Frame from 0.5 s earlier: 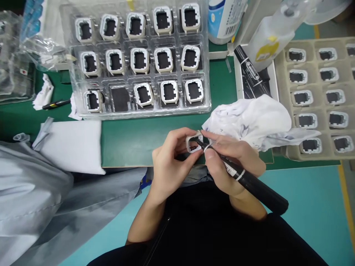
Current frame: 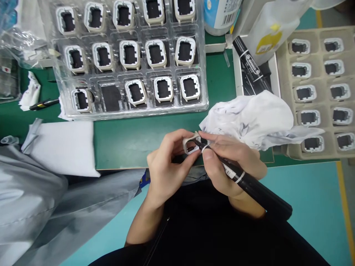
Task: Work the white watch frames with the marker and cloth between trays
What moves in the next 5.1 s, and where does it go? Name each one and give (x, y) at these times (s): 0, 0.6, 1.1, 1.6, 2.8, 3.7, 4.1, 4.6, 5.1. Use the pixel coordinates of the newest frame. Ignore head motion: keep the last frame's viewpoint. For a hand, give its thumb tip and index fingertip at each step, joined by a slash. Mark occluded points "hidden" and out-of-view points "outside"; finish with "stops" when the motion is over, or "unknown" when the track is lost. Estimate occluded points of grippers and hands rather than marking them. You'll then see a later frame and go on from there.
black marker pen: (245, 181) (246, 181) (240, 187) (238, 186) (241, 177) (241, 175) (241, 174) (238, 177) (238, 175)
right hand: (203, 149)/(202, 157) (203, 148)/(201, 158) (200, 149)/(203, 165) (199, 150)/(201, 167) (199, 151)/(203, 154) stops

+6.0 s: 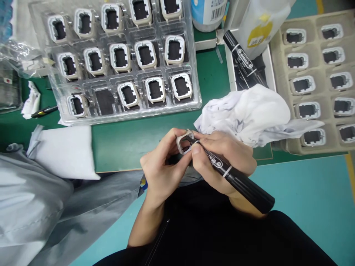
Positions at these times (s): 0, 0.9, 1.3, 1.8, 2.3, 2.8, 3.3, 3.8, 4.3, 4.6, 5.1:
black marker pen: (232, 173) (242, 174) (239, 174) (244, 177) (246, 183) (244, 188) (251, 189) (247, 174) (244, 173) (250, 174) (246, 175)
white watch frame: (186, 142) (186, 144) (185, 143) (187, 142) (187, 142) (187, 141) (186, 141) (82, 98) hidden hidden hidden
white watch frame: (128, 95) (128, 95) (128, 95) (128, 95) (128, 95) (128, 95) (128, 95) (128, 95) (128, 95) (128, 95) (114, 91)
left hand: (194, 148)/(186, 134) (206, 158)/(189, 132) (204, 155)/(189, 131) (206, 153)/(189, 130) (202, 153)/(189, 126) (197, 152)/(188, 123) (197, 149)/(187, 120) (111, 105)/(84, 81) unknown
right hand: (194, 144)/(194, 153) (196, 146)/(202, 153) (196, 148)/(195, 151) (197, 154)/(201, 148) (199, 158)/(206, 157) (200, 159)/(204, 164) (208, 159)/(216, 155) (210, 155)/(224, 147) (210, 156)/(219, 148) (213, 152)/(221, 144) (208, 153)/(217, 147)

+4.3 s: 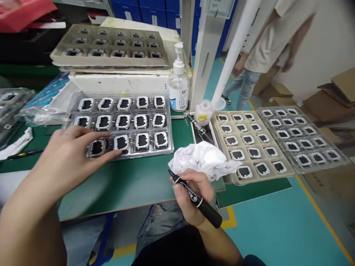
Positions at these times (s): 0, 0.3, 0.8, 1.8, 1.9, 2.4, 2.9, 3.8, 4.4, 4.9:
black marker pen: (196, 198) (200, 199) (196, 199) (197, 193) (195, 193) (186, 201) stops
white watch frame: (121, 143) (121, 143) (118, 142) (157, 174) (160, 175) stops
right hand: (174, 187)/(179, 180) (177, 184)/(181, 177) (173, 186)/(178, 179) (179, 182)/(183, 179) (174, 183)/(179, 180) (167, 180)/(160, 180) (167, 180)/(161, 181) (166, 180)/(160, 182) (167, 179)/(162, 182) (167, 179)/(163, 183)

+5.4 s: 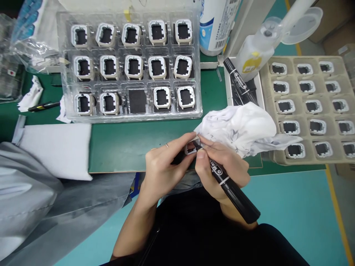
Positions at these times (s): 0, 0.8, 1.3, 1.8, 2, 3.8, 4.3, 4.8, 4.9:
black marker pen: (226, 182) (225, 182) (230, 185) (230, 189) (230, 191) (246, 190) stops
white watch frame: (192, 146) (193, 146) (192, 146) (193, 146) (192, 146) (130, 98) (132, 99) stops
white watch frame: (162, 98) (162, 98) (162, 98) (162, 98) (162, 98) (162, 98) (162, 98) (177, 142) (184, 145)
left hand: (193, 150)/(199, 136) (198, 152)/(198, 135) (200, 156)/(197, 134) (202, 159)/(199, 132) (200, 157)/(199, 131) (147, 112)/(128, 83) (164, 104)/(161, 104) (180, 152)/(177, 148) (188, 154)/(185, 143)

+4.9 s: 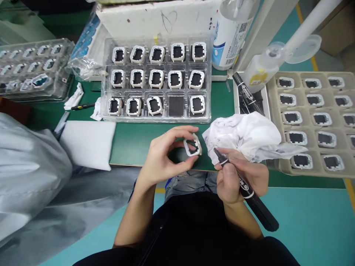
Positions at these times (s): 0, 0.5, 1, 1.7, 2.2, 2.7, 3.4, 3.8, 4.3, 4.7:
black marker pen: (246, 191) (244, 189) (233, 183) (230, 182) (230, 182) (228, 183) (227, 186) (227, 186) (226, 186) (224, 185)
white watch frame: (192, 146) (201, 146) (199, 148) stops
left hand: (195, 155)/(194, 144) (199, 154)/(208, 138) (200, 157)/(207, 139) (198, 155)/(206, 140) (198, 155)/(207, 141) (198, 155)/(207, 142) (197, 156)/(206, 144) (197, 156)/(205, 143) stops
right hand: (225, 163)/(229, 163) (224, 163)/(225, 161) (206, 158)/(209, 156) (206, 153)/(204, 156) (206, 153)/(205, 156) (206, 152)/(203, 157) (206, 154)/(202, 158) (206, 153)/(202, 158) stops

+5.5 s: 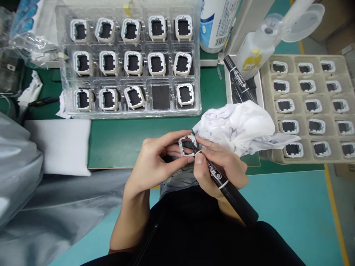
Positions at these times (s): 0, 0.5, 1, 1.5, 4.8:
black marker pen: (224, 185) (223, 184) (225, 187) (223, 189) (242, 189)
left hand: (196, 159)/(193, 134) (196, 158)/(195, 136) (196, 158)/(197, 133) (194, 152)/(196, 132) (186, 96)/(184, 104)
right hand: (198, 151)/(197, 156) (198, 151)/(196, 157) (198, 156)/(197, 155) (199, 159)/(195, 161) (213, 163)/(222, 163)

